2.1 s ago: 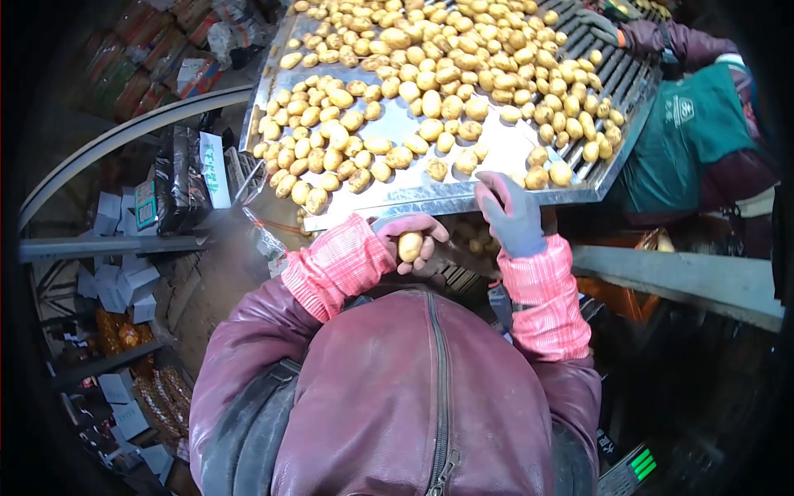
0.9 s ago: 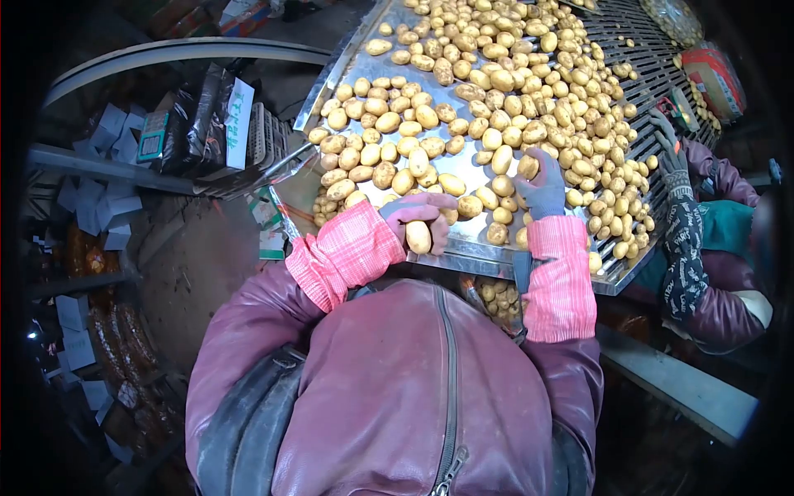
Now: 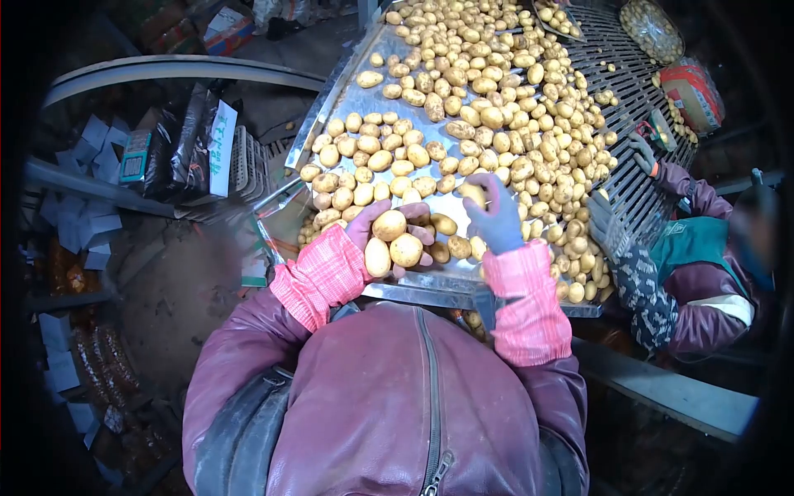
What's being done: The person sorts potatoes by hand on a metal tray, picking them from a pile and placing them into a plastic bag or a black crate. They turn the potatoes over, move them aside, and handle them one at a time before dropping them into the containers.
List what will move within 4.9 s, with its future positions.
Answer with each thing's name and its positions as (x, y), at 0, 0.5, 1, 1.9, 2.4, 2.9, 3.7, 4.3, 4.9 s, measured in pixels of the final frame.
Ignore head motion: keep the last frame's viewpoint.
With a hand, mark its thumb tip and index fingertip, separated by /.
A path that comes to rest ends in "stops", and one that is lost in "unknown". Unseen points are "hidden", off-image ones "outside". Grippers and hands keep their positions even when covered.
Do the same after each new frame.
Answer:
handful of yellow potatoes: (391, 243) (395, 230) (391, 231) (388, 215) (380, 207) (390, 211) (392, 210) (370, 209) (371, 228)
blemished oblong potato: (460, 129) (460, 129) (430, 107) hidden hidden hidden hidden hidden hidden
left hand: (384, 198)/(426, 211) (383, 189)/(428, 201) (382, 198)/(421, 208) (369, 182)/(413, 191) (356, 170)/(404, 179) (363, 178)/(411, 183) (368, 176)/(410, 183) (331, 172)/(386, 180) (331, 190)/(391, 200)
right hand: (463, 204)/(468, 186) (476, 156)/(486, 149) (406, 113)/(413, 113) (470, 133)/(466, 119) (473, 147)/(480, 131) (423, 216)/(422, 189) (475, 144)/(473, 128) (500, 183)/(500, 174) (415, 213)/(404, 191)

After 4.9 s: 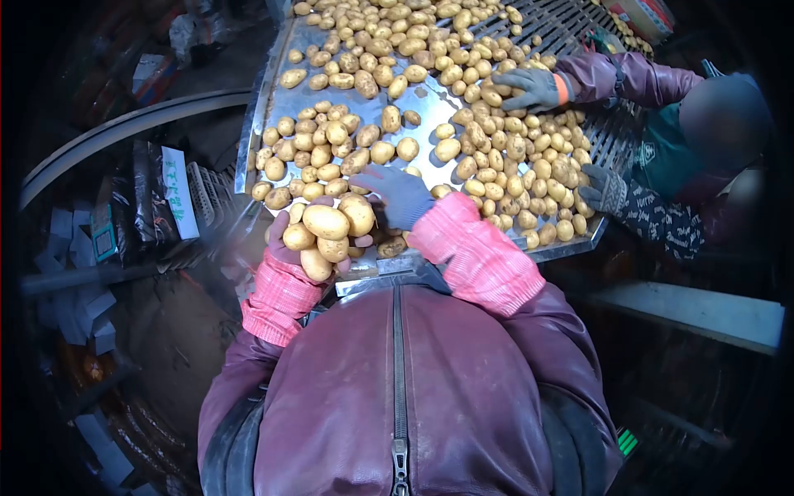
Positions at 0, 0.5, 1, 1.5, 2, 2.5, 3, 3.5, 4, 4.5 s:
handful of yellow potatoes: (326, 232) (339, 233) (450, 289) (526, 365) (540, 395) (544, 400) hidden hidden hidden hidden
oval yellow potato: hidden hidden hidden hidden hidden hidden (533, 384) (531, 383) (639, 349) hidden
left hand: (275, 208)/(337, 197) (295, 204)/(347, 197) (433, 249)/(466, 258) (549, 347)/(541, 365) (566, 388)/(554, 401) (560, 391)/(551, 397) (561, 321)/(586, 314) (496, 218)/(531, 197) (499, 227)/(532, 202) (505, 230)/(534, 206)
right hand: (372, 198)/(354, 180) (496, 195)/(502, 164) (474, 299)/(462, 259) (529, 371)/(531, 347) (544, 414)/(553, 401) (531, 412)/(533, 404) (532, 385)/(539, 380) (530, 383)/(533, 380) (631, 362)/(628, 359) (545, 357)/(548, 350)

